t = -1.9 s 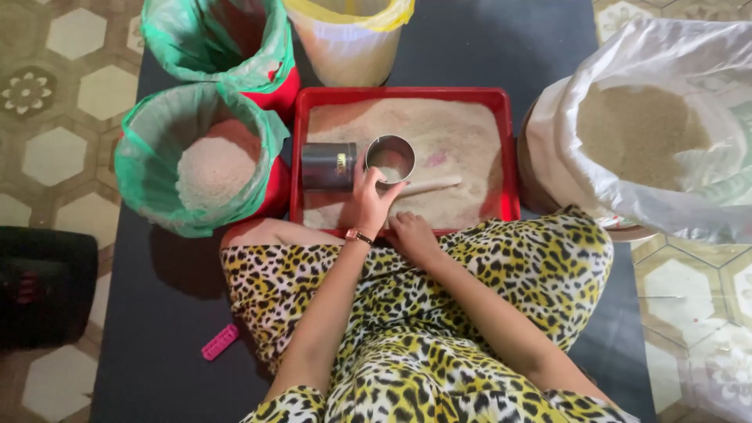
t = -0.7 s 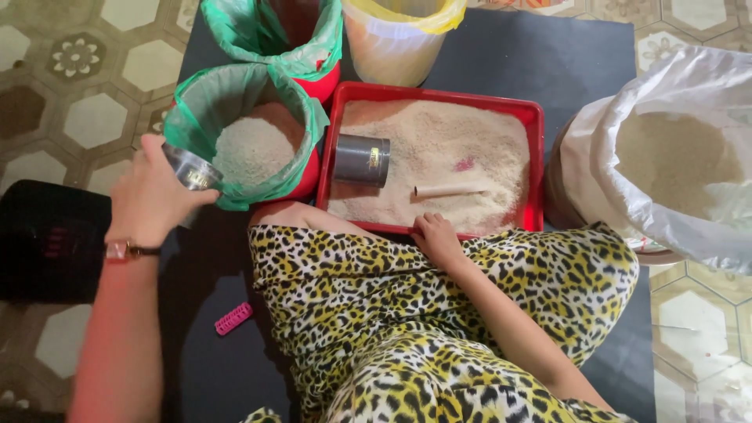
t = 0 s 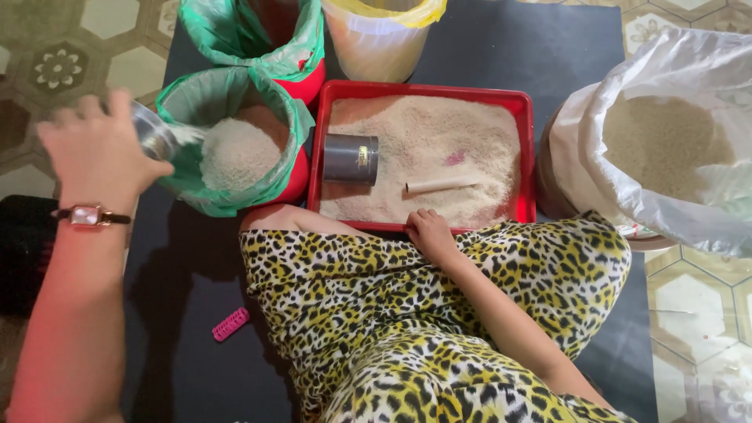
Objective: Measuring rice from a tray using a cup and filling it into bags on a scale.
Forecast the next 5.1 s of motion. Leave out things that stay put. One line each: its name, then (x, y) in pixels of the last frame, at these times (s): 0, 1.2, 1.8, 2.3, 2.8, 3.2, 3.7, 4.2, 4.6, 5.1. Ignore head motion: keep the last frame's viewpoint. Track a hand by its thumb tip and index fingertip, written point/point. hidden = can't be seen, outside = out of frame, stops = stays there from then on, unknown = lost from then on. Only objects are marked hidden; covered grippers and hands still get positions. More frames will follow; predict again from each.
small steel measuring cup: (148, 133) (426, 167) (442, 160) (457, 155) (449, 153) (437, 144) stops
large dark metal cup with gold label: (350, 160) (350, 160) (354, 146) (406, 146) (378, 143) (401, 115) (430, 96) (432, 86) (379, 135) (372, 141)
pale leveling stick: (444, 183) (464, 152) (482, 138) (482, 138) (482, 138) (482, 138) (482, 138) (467, 138) (475, 143) (439, 133)
left hand: (160, 166)/(116, 104) (444, 188)/(419, 168) (389, 164)/(347, 130) (431, 161)/(393, 127) (371, 143)/(342, 152) (416, 131)/(361, 104) (440, 141)/(415, 89) (436, 134)/(414, 84) (395, 158)/(374, 130) (391, 167)/(379, 127)
right hand: (410, 229)/(412, 226) (478, 153)/(478, 150) (439, 174)/(445, 173) (460, 164)/(463, 167) (442, 171)/(444, 173) (440, 167)/(435, 163) (448, 148)/(452, 148) (472, 156)/(475, 137) (475, 154)/(483, 149) (448, 139)/(445, 132)

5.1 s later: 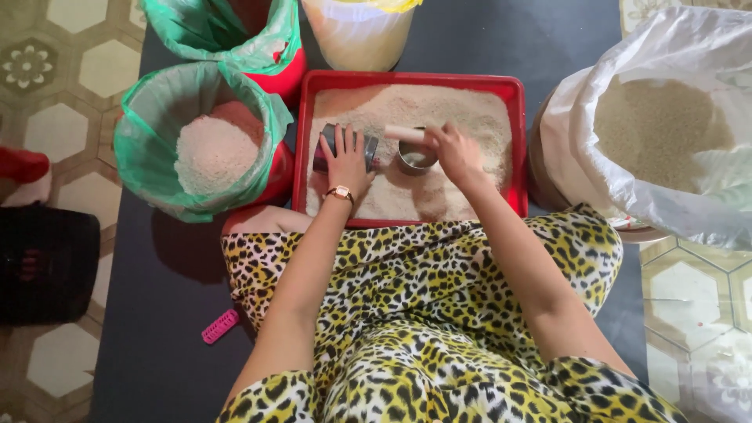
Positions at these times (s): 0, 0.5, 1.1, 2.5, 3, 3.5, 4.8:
small steel measuring cup: (416, 153) (416, 153) (424, 152) (464, 137) (397, 133) (324, 127) (159, 177)
pale leveling stick: (421, 136) (430, 198) (443, 194) hidden (441, 196) stops
left hand: (374, 172)/(360, 132) (395, 177)/(385, 138) (432, 176)/(429, 131) (468, 150)/(530, 130) (404, 148)/(452, 120) (334, 142)/(377, 108) (168, 210)/(169, 140)
right hand: (430, 141)/(427, 135) (436, 195)/(430, 171) (434, 211)/(443, 202) (439, 213)/(441, 214) (437, 216)/(443, 211) (431, 220)/(441, 212) (425, 217)/(437, 212)

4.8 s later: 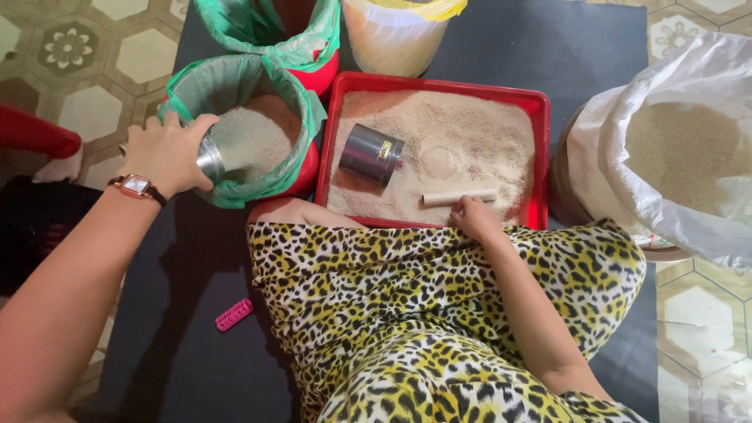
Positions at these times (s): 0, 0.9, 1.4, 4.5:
small steel measuring cup: (197, 155) (264, 101) (473, 139) (449, 158)
left hand: (202, 188)/(209, 120) (281, 130)/(300, 74) (472, 165)/(486, 113) (451, 171)/(470, 151)
right hand: (446, 217)/(458, 213) (578, 272)/(596, 261) (578, 364)/(600, 367) unknown

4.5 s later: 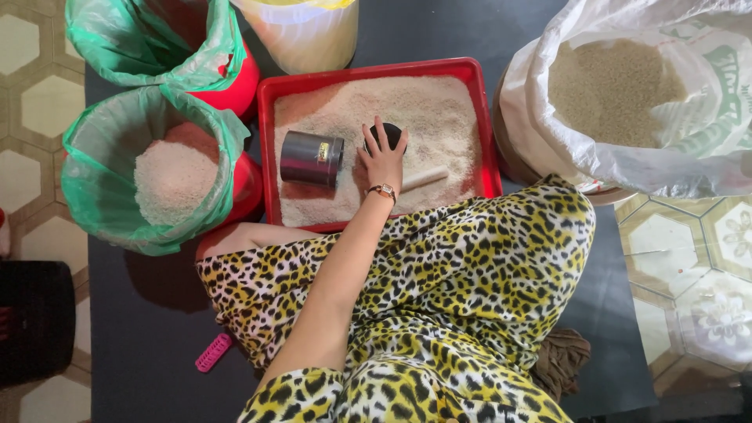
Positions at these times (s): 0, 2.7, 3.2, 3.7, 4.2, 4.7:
left hand: (391, 153)/(404, 130) (390, 174)/(384, 159) (388, 173)/(382, 161) (384, 170)/(376, 157) (340, 164)/(308, 140) (346, 166)/(303, 135)

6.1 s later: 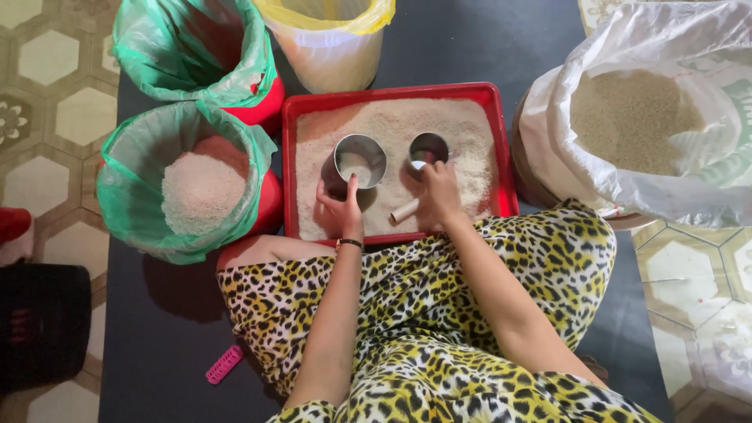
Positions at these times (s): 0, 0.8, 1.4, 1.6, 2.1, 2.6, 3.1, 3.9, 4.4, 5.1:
small steel measuring cup: (428, 155) (407, 165) (407, 165) (407, 165) (407, 165) (407, 165) (407, 165) (407, 165) (407, 165) (393, 169)
large dark metal cup with gold label: (356, 163) (368, 133) (370, 130) (355, 140) (345, 149) (380, 134) (383, 133) (333, 172) stops
pale leveling stick: (417, 206) (420, 204) (422, 202) (419, 204) (420, 205) (420, 203) (422, 209) (410, 137) (412, 181) (409, 205)
left hand: (356, 175)/(322, 181) (391, 167)/(358, 134) (394, 161)/(363, 134) (379, 160)/(337, 141) (367, 170)/(322, 157) (402, 170)/(372, 143) (404, 169)/(382, 149) (364, 184)/(330, 162) (367, 181)/(329, 161) (390, 203)/(367, 163)
right hand: (424, 180)/(422, 174) (414, 210)/(415, 199) (415, 214)/(412, 201) (415, 214)/(411, 201) (411, 212)/(407, 204) (408, 215)/(403, 203) (405, 223)/(405, 208) (392, 142)/(386, 130) (394, 189)/(395, 167) (396, 191)/(401, 186)

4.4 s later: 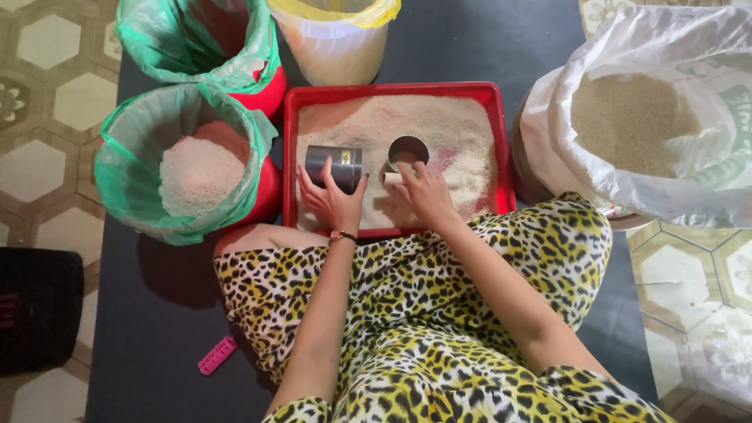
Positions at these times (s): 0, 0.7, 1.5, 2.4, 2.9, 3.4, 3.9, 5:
small steel measuring cup: (408, 156) (399, 166) (266, 232) (158, 237) (119, 155) (179, 160) (412, 190) (424, 162)
pale leveling stick: (417, 179) (414, 203) stops
left hand: (368, 178)/(331, 157) (391, 201)/(369, 159) (321, 216)/(234, 211) (212, 238)/(136, 185) (164, 173)/(100, 108) (215, 176)/(155, 114) (418, 204)/(403, 146) (369, 190)/(327, 157)
right hand: (396, 187)/(397, 165) (397, 189)/(403, 184) (398, 215)/(408, 182) (399, 215)/(407, 184) (400, 216)/(408, 186) (404, 214)/(410, 185) (432, 195)/(431, 172) (423, 184)/(422, 187)

